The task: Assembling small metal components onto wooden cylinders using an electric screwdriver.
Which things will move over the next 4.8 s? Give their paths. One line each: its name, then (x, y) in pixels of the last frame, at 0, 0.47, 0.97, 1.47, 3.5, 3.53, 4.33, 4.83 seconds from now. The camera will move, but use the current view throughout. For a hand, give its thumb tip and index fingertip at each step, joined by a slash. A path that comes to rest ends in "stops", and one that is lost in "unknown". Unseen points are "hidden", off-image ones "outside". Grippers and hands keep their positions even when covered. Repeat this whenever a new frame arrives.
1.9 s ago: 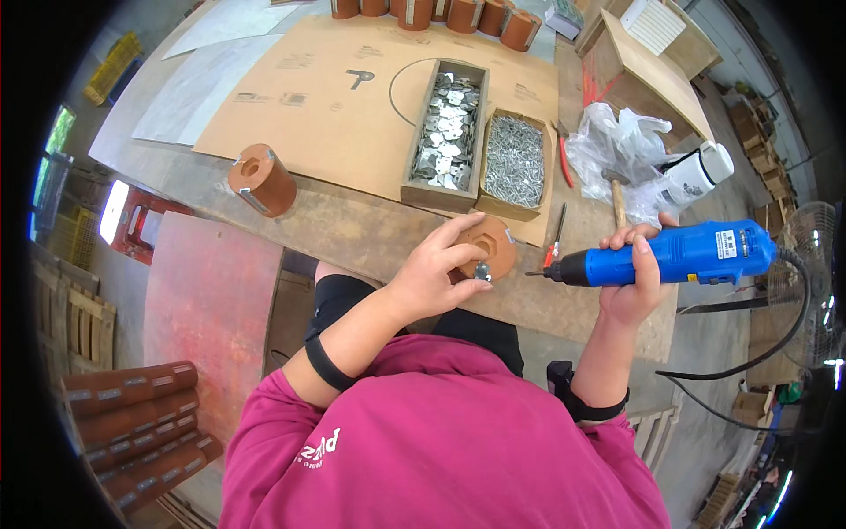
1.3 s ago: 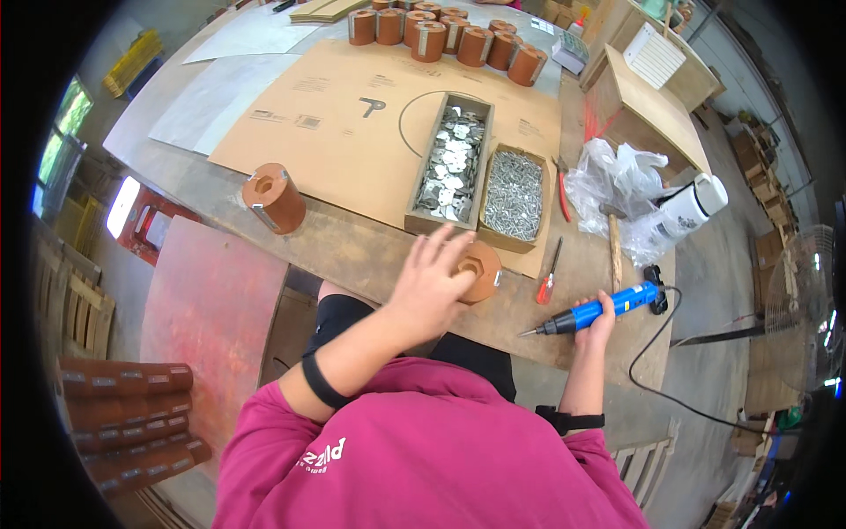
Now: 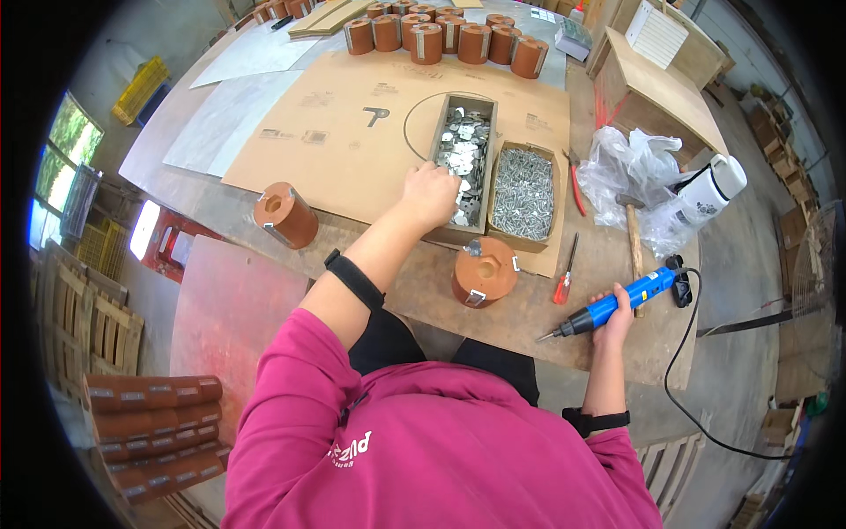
blue electric screwdriver: (617, 303) (616, 304) (619, 302) (617, 305) (613, 303) (617, 304) (615, 293) (682, 304)
small metal plate: hidden (459, 185) (485, 270) (479, 292) (490, 307) (490, 307) (490, 307) hidden
small screw: hidden hidden hidden hidden hidden hidden (505, 208) (496, 295)
left hand: (451, 208)/(447, 197) (456, 205)/(455, 195) (474, 278)/(481, 274) (475, 300)/(482, 288) (513, 218)/(513, 211) (512, 218)/(512, 213) (512, 219)/(508, 211) (500, 302)/(494, 289)
right hand: (618, 284)/(615, 290) (618, 284)/(614, 290) (619, 285)/(616, 289) (619, 285)/(616, 290) (615, 289)/(611, 294) (616, 290)/(612, 295) (608, 276)/(606, 280) (683, 295)/(702, 236)

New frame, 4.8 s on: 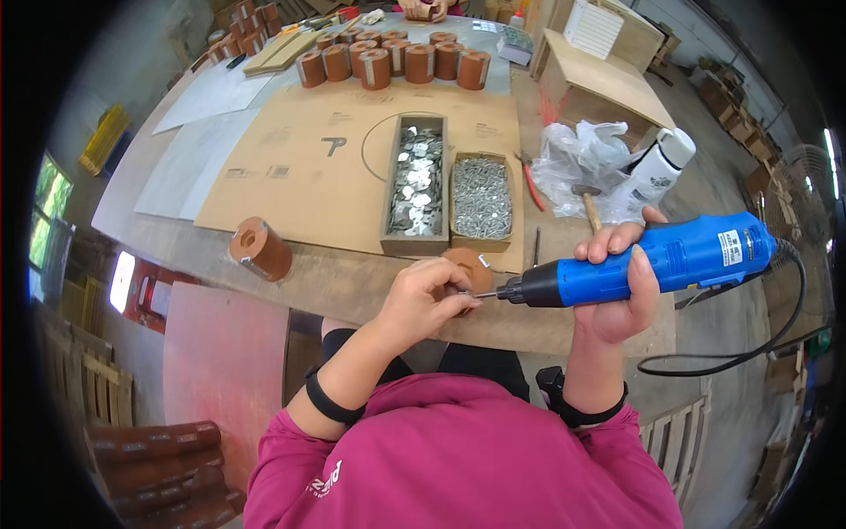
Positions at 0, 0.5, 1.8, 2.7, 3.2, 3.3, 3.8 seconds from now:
blue electric screwdriver: (641, 267) (618, 278) (593, 227) (569, 197) (564, 196) (565, 198) (567, 207)
left hand: (472, 300)/(464, 289) (468, 313)/(457, 303) stops
right hand: (639, 257)/(649, 202) (598, 275)/(625, 200) (515, 239)/(555, 181) (482, 233)/(519, 178) (483, 233)/(509, 186) (485, 235)/(508, 192) (487, 242)/(514, 190)

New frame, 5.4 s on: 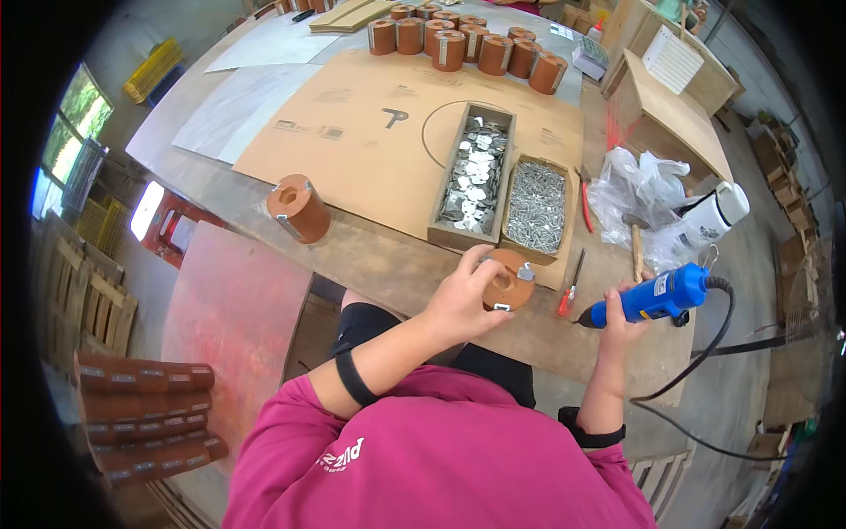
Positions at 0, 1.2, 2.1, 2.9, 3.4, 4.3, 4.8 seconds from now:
blue electric screwdriver: (645, 300) (657, 314) (658, 315) (655, 310) (652, 306) (618, 275) (624, 267)
small metal plate: hidden (476, 173) (515, 242) (504, 303) (505, 304) (478, 286) (462, 276)
left hand: (506, 316)/(502, 273) (480, 169)/(476, 167) (505, 244)/(517, 236) (499, 315)/(502, 292) (499, 316)/(505, 294) (501, 225)/(503, 206) (500, 215)/(504, 206)
right hand: (610, 292)/(643, 275) (636, 299)/(662, 287) (637, 298)/(663, 287) (627, 295)/(657, 282) (620, 293)/(653, 280) (596, 285)/(623, 274) (600, 279)/(636, 265)

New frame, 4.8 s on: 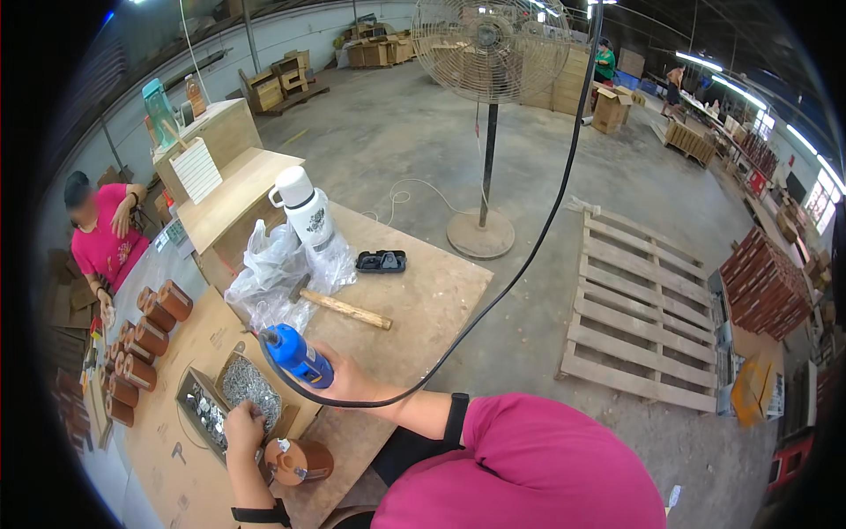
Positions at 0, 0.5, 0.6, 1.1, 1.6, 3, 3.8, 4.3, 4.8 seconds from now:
blue electric screwdriver: (297, 357) (297, 351) (298, 347) (292, 382) (267, 424) (197, 435) (190, 436) (196, 435) (268, 344)
small metal plate: (300, 473) (300, 473) hidden hidden hidden (327, 450) stops
small screw: hidden (237, 402) (232, 413) (292, 461) (304, 476) hidden hidden hidden hidden
left hand: (262, 419)/(256, 413) (236, 407)/(238, 401) (234, 418)/(235, 411) (293, 466)/(289, 458) (307, 480)/(305, 472) (326, 471)/(290, 456) (327, 462)/(300, 460) (329, 462)/(301, 460) (321, 467)/(295, 458)
right hand: (302, 384)/(300, 343) (300, 379)/(298, 340) (299, 377)/(299, 346) (301, 350)/(268, 300) (279, 409)/(238, 348) (236, 461)/(205, 418) (236, 465)/(204, 426) (238, 460)/(212, 429) (270, 357)/(268, 325)

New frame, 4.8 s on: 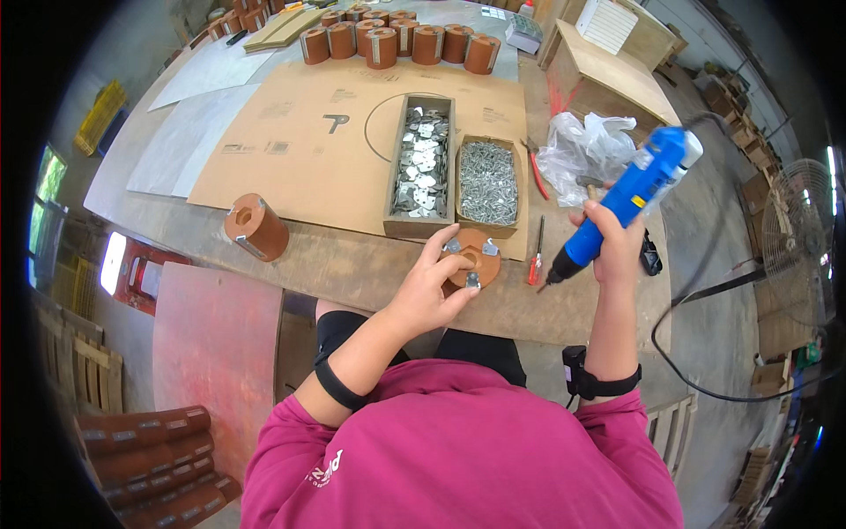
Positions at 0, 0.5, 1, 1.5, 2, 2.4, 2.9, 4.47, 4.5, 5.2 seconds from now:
blue electric screwdriver: (621, 205) (576, 247) stops
red-handled screwdriver: (535, 263) (535, 263) (535, 263) (544, 270) (555, 238) (514, 246) (489, 242) (486, 240) (483, 237) (575, 252)
left hand: (473, 293)/(470, 262) (472, 295)/(450, 233) (472, 294)/(453, 235) (474, 294)/(453, 238) (477, 294)/(471, 266) (476, 292)/(471, 268) (475, 295)/(470, 269) (472, 290)/(475, 267) (473, 291)/(475, 268) (471, 299)/(442, 248)
right hand: (592, 205)/(606, 186) (563, 257)/(586, 238) (493, 243)/(493, 244) (530, 281)/(540, 263) (563, 218)/(561, 212) (566, 213)/(536, 230) (535, 218)/(522, 227) (521, 219)/(510, 235) (519, 220)/(509, 236) (594, 244)/(588, 241)

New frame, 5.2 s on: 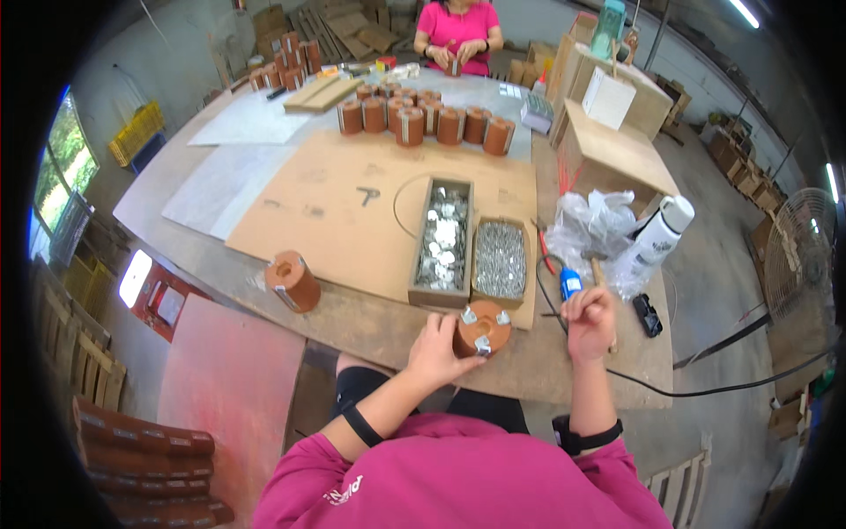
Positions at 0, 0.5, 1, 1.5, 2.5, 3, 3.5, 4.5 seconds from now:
blue electric screwdriver: (572, 288) (572, 288) (572, 288) (572, 288) (572, 288) (572, 288) (572, 288) (581, 309)
brown wooden cylinder: (481, 331) (430, 227) (411, 158) (420, 135) (432, 133) stops
brown wooden cylinder: (292, 282) (292, 282) (292, 282) hidden hidden (281, 288) (431, 330) (472, 341)
red-handled screwdriver: (559, 315) (531, 333) hidden hidden hidden hidden (541, 336) (542, 330)
small metal plate: (502, 317) (437, 196) hidden hidden hidden hidden hidden hidden
small metal plate: (482, 345) (423, 240) hidden hidden hidden hidden hidden hidden
left hand: (479, 361)/(455, 315) (443, 254)/(412, 222) (420, 167)/(398, 153) (426, 145)/(406, 136) (317, 281)/(286, 256) (292, 278)/(260, 254) (441, 362)/(408, 293) (473, 374)/(452, 330)
right hand: (588, 309)/(583, 307) (530, 339)/(533, 336) (527, 348)/(530, 346) (514, 351)/(520, 348) (515, 335)/(524, 326) (513, 329)/(517, 307) (549, 340)/(552, 336) (570, 322)/(594, 305)

